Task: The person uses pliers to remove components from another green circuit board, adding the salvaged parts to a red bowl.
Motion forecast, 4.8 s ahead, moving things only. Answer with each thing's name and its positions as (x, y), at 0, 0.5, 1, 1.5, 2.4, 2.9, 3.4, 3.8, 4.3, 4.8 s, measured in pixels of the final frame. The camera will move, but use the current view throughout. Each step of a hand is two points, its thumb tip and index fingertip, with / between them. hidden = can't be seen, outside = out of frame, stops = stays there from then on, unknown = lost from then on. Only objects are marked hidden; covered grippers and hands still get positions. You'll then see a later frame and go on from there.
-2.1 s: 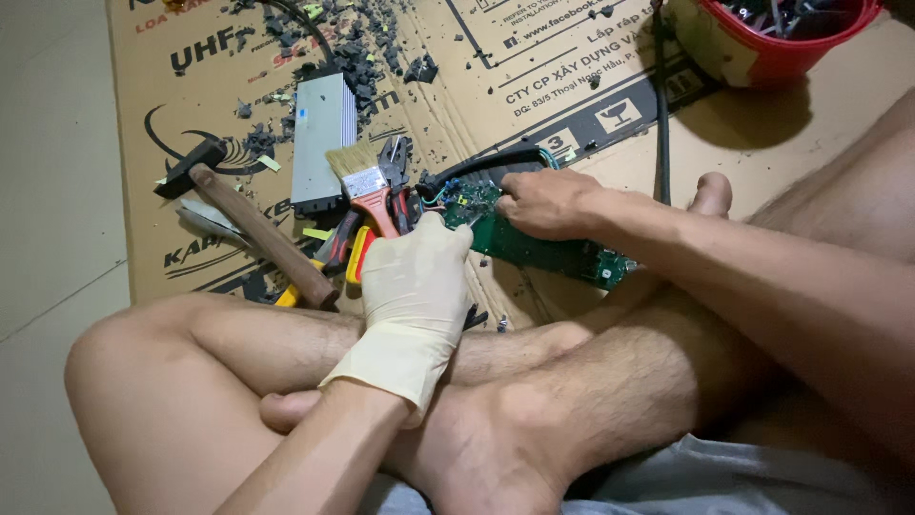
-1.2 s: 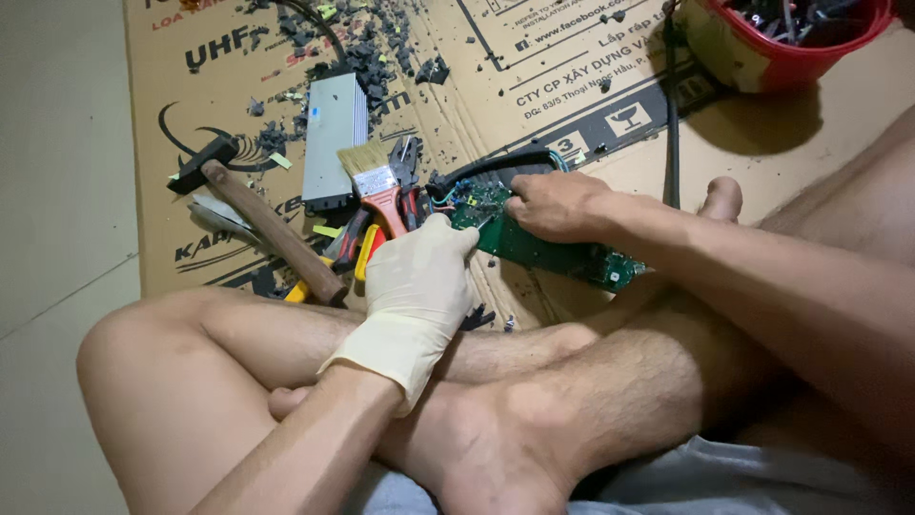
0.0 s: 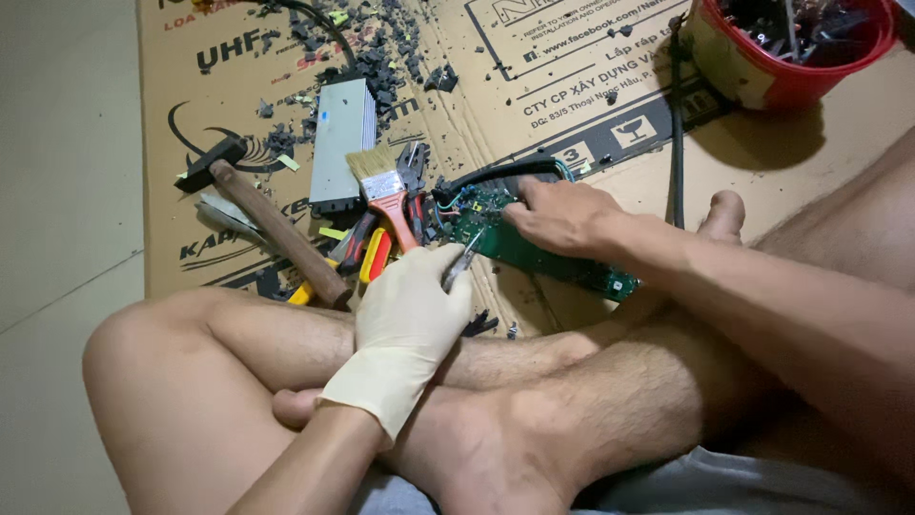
large green circuit board with black cables: (540, 249) (520, 239) (524, 240) (526, 237) stops
wooden-handled screwdriver: (459, 265) (462, 239) (459, 228) (468, 240) (480, 209) (473, 216) (466, 223) (446, 220) (459, 213) (454, 208)
left hand: (468, 275)/(470, 262) (466, 252)/(466, 240) (463, 253)/(464, 253) (471, 259)/(465, 250) (469, 213)/(482, 212) (488, 209)/(495, 213) (471, 228)/(469, 223) (448, 223)/(451, 215) (459, 221)/(474, 224) (446, 212)/(459, 212)
right hand: (511, 206)/(524, 208) (488, 270)/(519, 198) (497, 279)/(519, 203) (505, 270)/(518, 197) stops

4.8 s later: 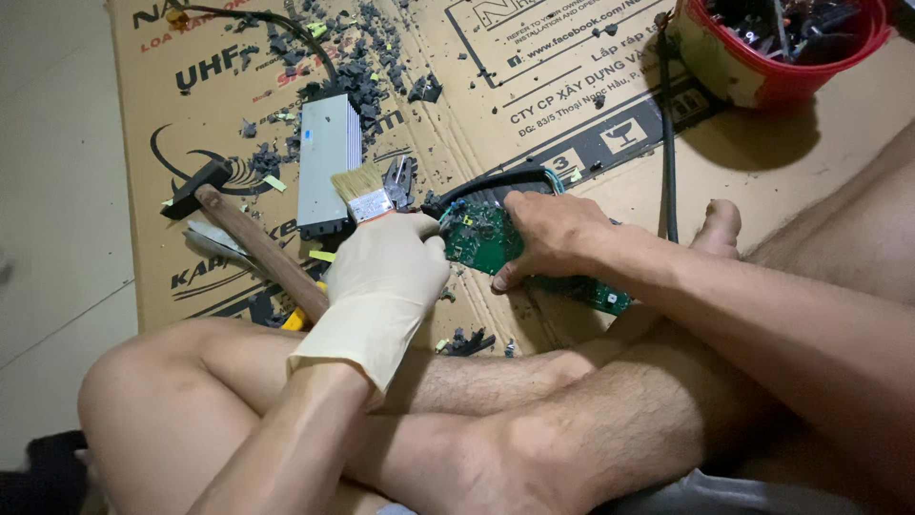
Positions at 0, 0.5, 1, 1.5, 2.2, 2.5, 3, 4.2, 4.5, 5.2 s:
wooden-handled screwdriver: (439, 232) (441, 230) (450, 224) (447, 221) (446, 242) (454, 215) (454, 239) (461, 226) (453, 225) (430, 221)
left hand: (431, 238)/(445, 234) (430, 222)/(443, 220) (445, 238)/(450, 243) (435, 228)/(451, 237) (441, 228)/(451, 233) (466, 229)/(469, 229) (462, 238)/(466, 236) (461, 236)/(464, 240) (448, 209)/(450, 208) (431, 230)/(437, 230)

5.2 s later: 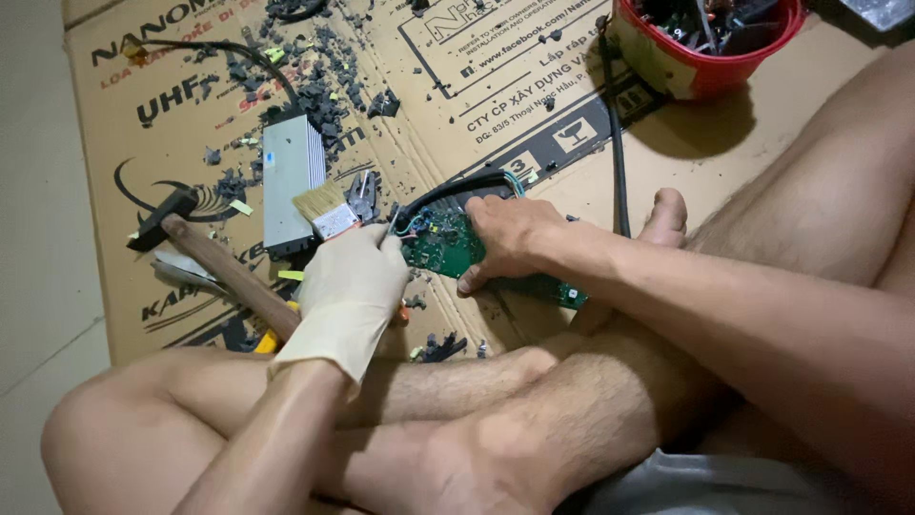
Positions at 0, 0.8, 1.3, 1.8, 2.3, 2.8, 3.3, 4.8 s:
wooden-handled screwdriver: (389, 230) (389, 233) (399, 255) (407, 245) (402, 242) (415, 245) (425, 240) (430, 235)
left hand: (389, 239)/(398, 239) (389, 241)/(394, 238) (403, 271)/(400, 274) (411, 275)/(414, 266) (406, 270)/(406, 261) (417, 259)/(416, 248) (426, 249)/(432, 254) (432, 270)/(430, 255)

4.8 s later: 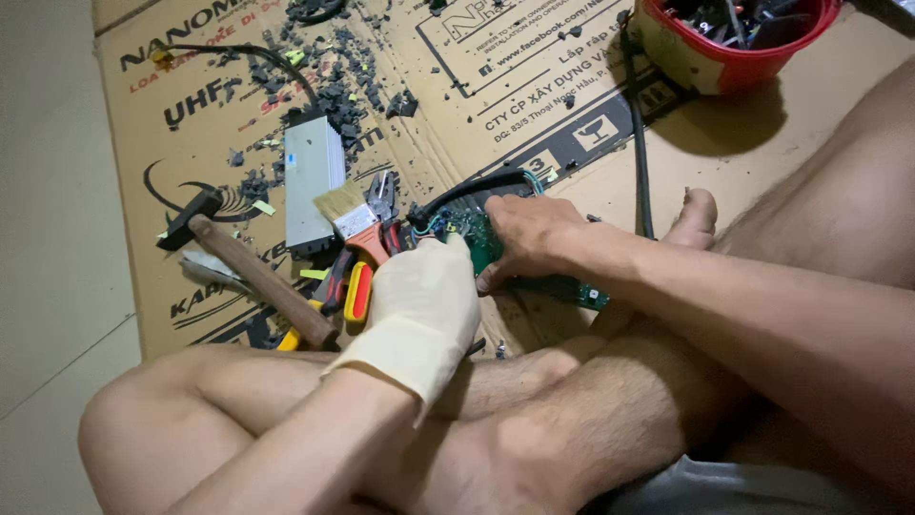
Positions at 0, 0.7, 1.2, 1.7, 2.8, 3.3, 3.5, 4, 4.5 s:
large green circuit board with black cables: (493, 248) (495, 241) (494, 247) (496, 249) (495, 241) (493, 246) (495, 243) (500, 231) (522, 220)
wooden-handled screwdriver: (449, 235) hidden hidden (453, 242) (460, 233) (434, 237) (460, 247) (435, 277) (443, 320)
left hand: (451, 269)/(449, 254) (477, 260)/(471, 258) (430, 262)/(433, 231) (448, 255)/(466, 249) (464, 257)/(463, 242) (433, 250)/(441, 233) (452, 260)/(458, 242) (444, 271)/(439, 256) (400, 264)/(379, 271)
right hand: (478, 289)/(499, 231) (489, 268)/(502, 224) (480, 282)/(498, 227) (478, 289)/(499, 232) (482, 280)/(502, 224) (479, 286)/(499, 227) (479, 282)/(500, 225) (484, 230)/(481, 201) (519, 226)/(523, 187)

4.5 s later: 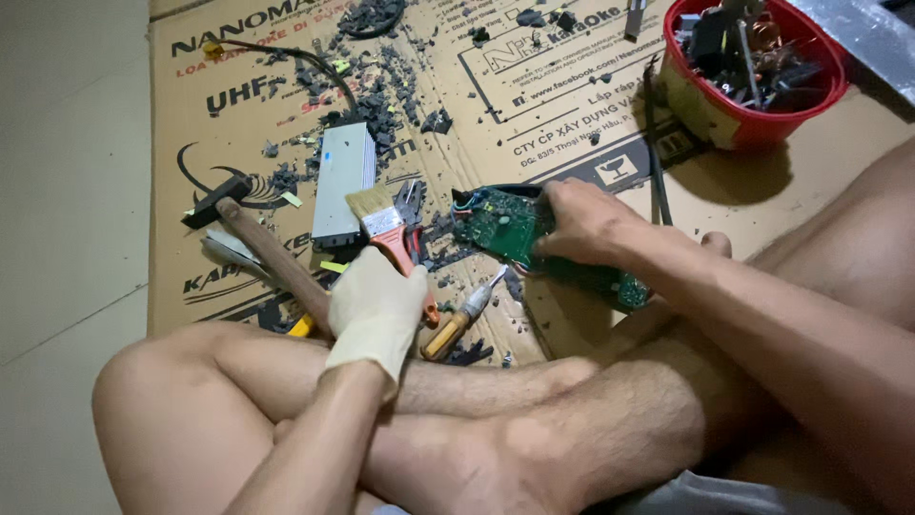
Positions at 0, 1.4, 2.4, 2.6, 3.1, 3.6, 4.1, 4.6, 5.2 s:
large green circuit board with black cables: (540, 242) (531, 186) (559, 136) (495, 154) (467, 164) (494, 166) (467, 207) (478, 151) outside
orange-handled paintbrush: (385, 230) (465, 183) (422, 234) (424, 227) (429, 210) (434, 193) stops
left hand: (421, 268)/(397, 272) (450, 232)/(449, 219) (457, 242)/(421, 213) (525, 231)/(512, 240) (487, 225)/(479, 228) (507, 248)/(498, 252) (484, 247)/(490, 267) (463, 112)/(471, 138) outside
right hand: (538, 247)/(545, 212) (542, 173)/(544, 174) (568, 103)/(534, 132) (531, 114)/(475, 156) (535, 137)/(562, 201) (483, 177)/(471, 167) (494, 189)/(486, 207) (475, 111)/(477, 117) outside

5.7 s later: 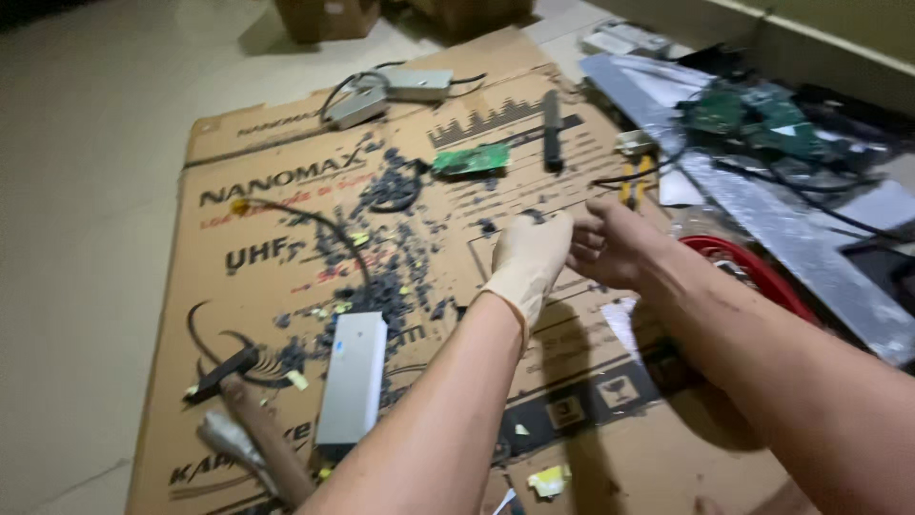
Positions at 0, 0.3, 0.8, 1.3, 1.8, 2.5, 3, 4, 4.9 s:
orange-handled paintbrush: (508, 506) (508, 506) (508, 506) (508, 506) (508, 506) (508, 506) (508, 506) (410, 507) (415, 493)
small green and tan circuit board with cable: (470, 160) (470, 160) (470, 160) (462, 167) (468, 184) (476, 194) (462, 240) (536, 389) (536, 393)
left hand: (579, 224)/(574, 234) (480, 288)/(467, 297) (449, 327)/(441, 297) (460, 348)/(435, 300) (465, 358)/(436, 302) (464, 354)/(433, 305) (448, 360)/(423, 325) outside outside
right hand: (589, 200)/(598, 227) (492, 228)/(487, 238) (428, 170)/(429, 196) (447, 174)/(444, 173) (451, 180)/(442, 185) (485, 194)/(493, 195) (471, 234)/(471, 259) (565, 436)/(597, 388) (578, 467)/(583, 417)

